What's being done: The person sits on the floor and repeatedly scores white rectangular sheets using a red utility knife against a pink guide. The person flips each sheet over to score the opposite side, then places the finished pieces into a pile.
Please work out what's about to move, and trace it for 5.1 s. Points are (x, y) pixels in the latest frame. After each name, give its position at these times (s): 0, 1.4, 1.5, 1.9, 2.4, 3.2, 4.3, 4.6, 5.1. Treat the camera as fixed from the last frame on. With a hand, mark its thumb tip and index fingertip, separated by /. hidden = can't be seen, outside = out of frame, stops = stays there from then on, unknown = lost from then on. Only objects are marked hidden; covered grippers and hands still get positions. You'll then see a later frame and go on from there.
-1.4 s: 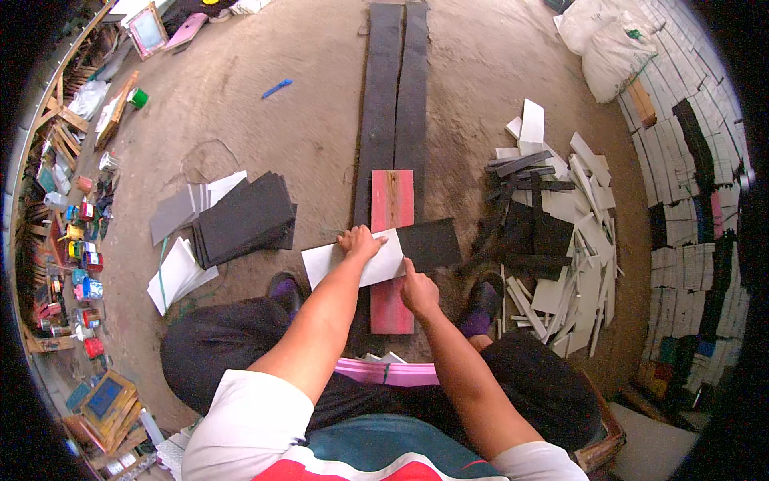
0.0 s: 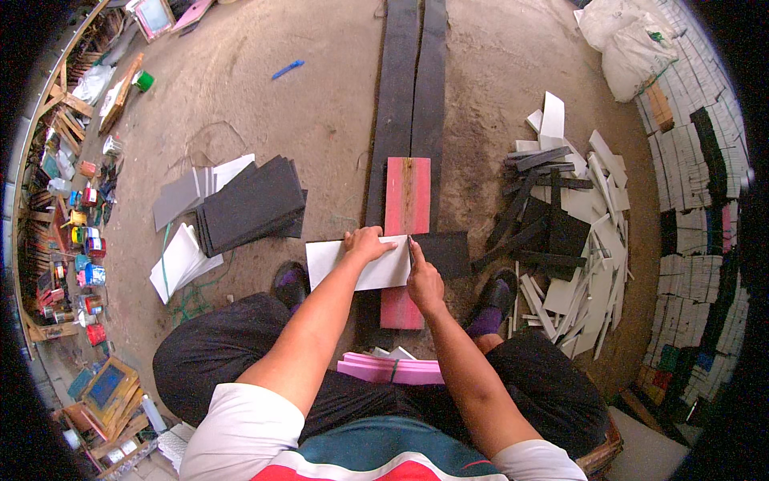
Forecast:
white rectangular template sheet: (358, 263) (357, 269) (358, 271) (359, 265) (358, 266) (357, 270) (368, 279) (375, 282) (374, 283)
red utility knife: (411, 244) (409, 247) (409, 249) (412, 262) (427, 273) (407, 250) (456, 259) (452, 254) (453, 242)
small black foam offcut: (442, 255) (442, 255) (442, 255) (442, 255) (442, 255) (442, 255) (448, 251) (453, 242) (451, 232)
left hand: (396, 247)/(379, 233) (395, 249)/(378, 241) (395, 250)/(378, 242) (395, 245)/(378, 236) (394, 249)/(378, 238) (395, 251)/(377, 240) (382, 245)/(364, 246) (383, 246)/(367, 252) (370, 243)/(358, 253)
right hand: (416, 269)/(416, 242) (411, 268)/(412, 245) (411, 271)/(413, 248) (411, 287)/(415, 261) (428, 293)/(428, 270) (414, 271)/(412, 246) (438, 259)/(448, 269) (433, 254)/(437, 260) (440, 242)/(439, 242)

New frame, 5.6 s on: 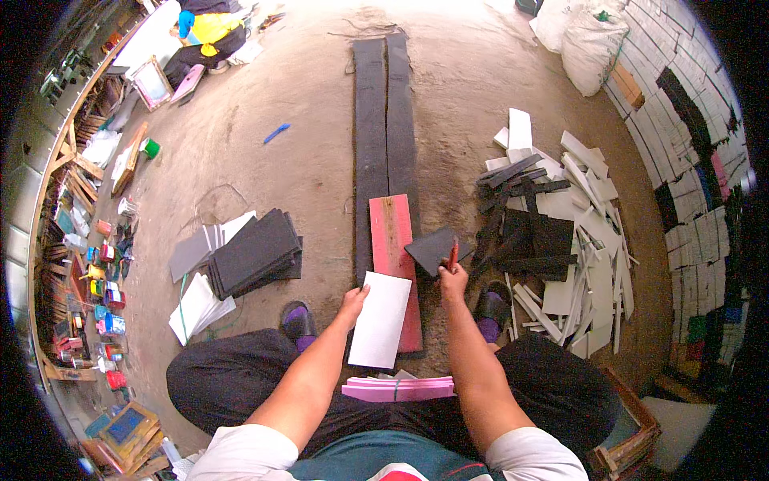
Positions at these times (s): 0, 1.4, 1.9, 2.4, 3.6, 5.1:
white rectangular template sheet: (380, 320) (371, 267) (311, 274) (268, 324) (319, 283) (316, 319)
red utility knife: (454, 254) (452, 238) (404, 239) (395, 259) (474, 252) (407, 292)
pink wooden cutting board: (394, 262) (394, 262) (394, 262) (394, 262) (443, 244) (401, 256)
small black foam offcut: (436, 251) (568, 231) stops
black rectangular foam piece: hidden (330, 234) (233, 258) stops
left hand: (360, 287)/(365, 295) (300, 238)/(308, 236) (231, 273)/(235, 290) (347, 272)/(340, 271) (361, 281)/(365, 288) (362, 277)/(372, 278)
right hand: (431, 267)/(432, 261) (437, 240)/(442, 242) (405, 243)/(409, 247) (384, 271)/(386, 273) (456, 263)/(457, 263) (390, 307)/(398, 303)

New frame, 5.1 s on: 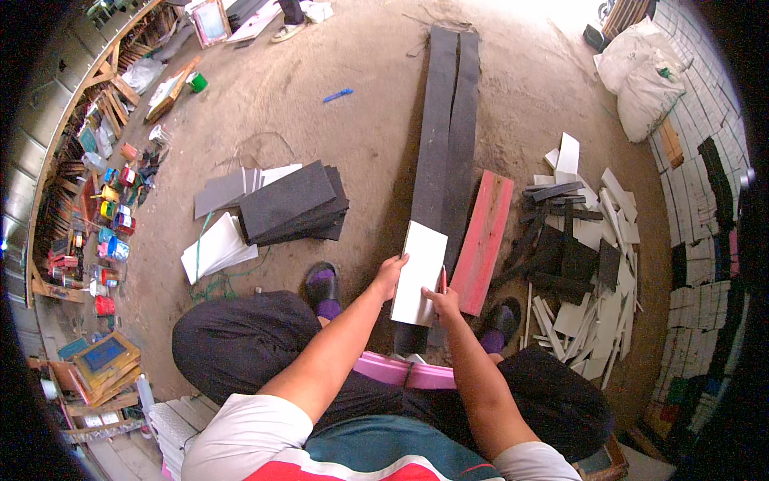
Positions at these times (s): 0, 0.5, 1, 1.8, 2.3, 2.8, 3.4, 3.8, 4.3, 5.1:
white rectangular template sheet: (419, 273) (414, 265) (422, 265) (500, 242) stops
red utility knife: (443, 280) (447, 264) (451, 259) (453, 243) (473, 254) (452, 244) (479, 232) (545, 230) (576, 228) (563, 228)
long black foam strip: (430, 168) (430, 168) (430, 168) (454, 159) (474, 184) (459, 176) (457, 180) (515, 187) (529, 197) (543, 221)
left hand: (408, 254)/(415, 257) (411, 255)/(411, 248) (413, 257)/(409, 258) (437, 281)/(430, 264) (450, 294)/(446, 272) (436, 247)/(431, 242) (450, 263)/(450, 261) (469, 170)/(485, 179) (527, 235)/(523, 223) (504, 225)/(505, 225)
right hand: (423, 290)/(430, 288) (429, 275)/(433, 270) (437, 270)/(443, 264) (441, 244)/(443, 251) (453, 260)/(456, 257) (443, 250)/(453, 255) (465, 241)/(470, 240) (533, 242)/(533, 231) (567, 231)/(570, 226) (561, 237)/(568, 224)

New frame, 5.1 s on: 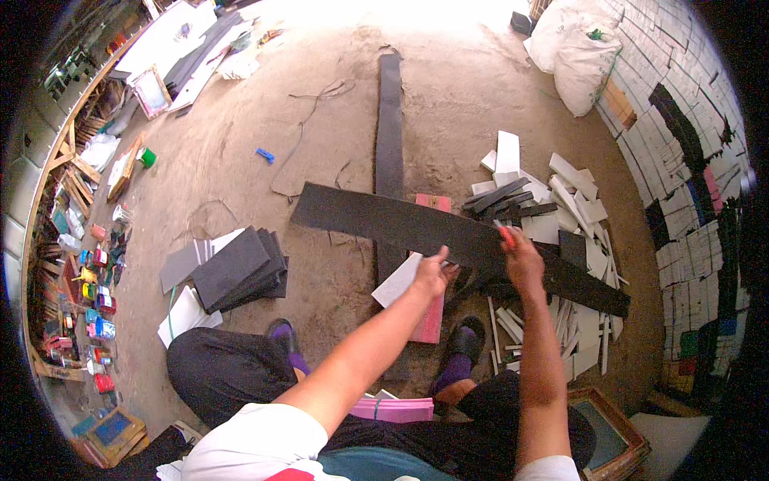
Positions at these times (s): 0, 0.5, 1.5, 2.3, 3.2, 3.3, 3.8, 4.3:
white rectangular template sheet: (398, 281) (398, 281) (411, 263) (357, 301) (357, 321) (361, 310) (361, 290) (374, 311)
red utility knife: (505, 234) (509, 251) (465, 251) (439, 252) (408, 264) (423, 255) (450, 251) (450, 289)
pink wooden cutting board: (430, 301) (430, 301) (430, 301) (410, 251) (366, 264) (368, 270) stops
long black foam strip: (463, 242) (458, 264) (474, 310) (476, 309) (474, 326) (479, 323) (482, 303) (478, 302)
left hand: (443, 246)/(447, 245) (359, 257)/(372, 253) (337, 315)/(340, 313) (338, 326)/(335, 317) (335, 344)/(337, 332) (342, 332)/(343, 322) (331, 281)/(353, 285) (338, 286)/(350, 287)
right hand: (504, 244)/(509, 228) (506, 258)/(512, 255) (449, 260)/(455, 259) (425, 261)/(453, 257) (404, 272)/(413, 269) (415, 261)/(424, 262) (432, 260)/(436, 257) (433, 293)/(436, 295)

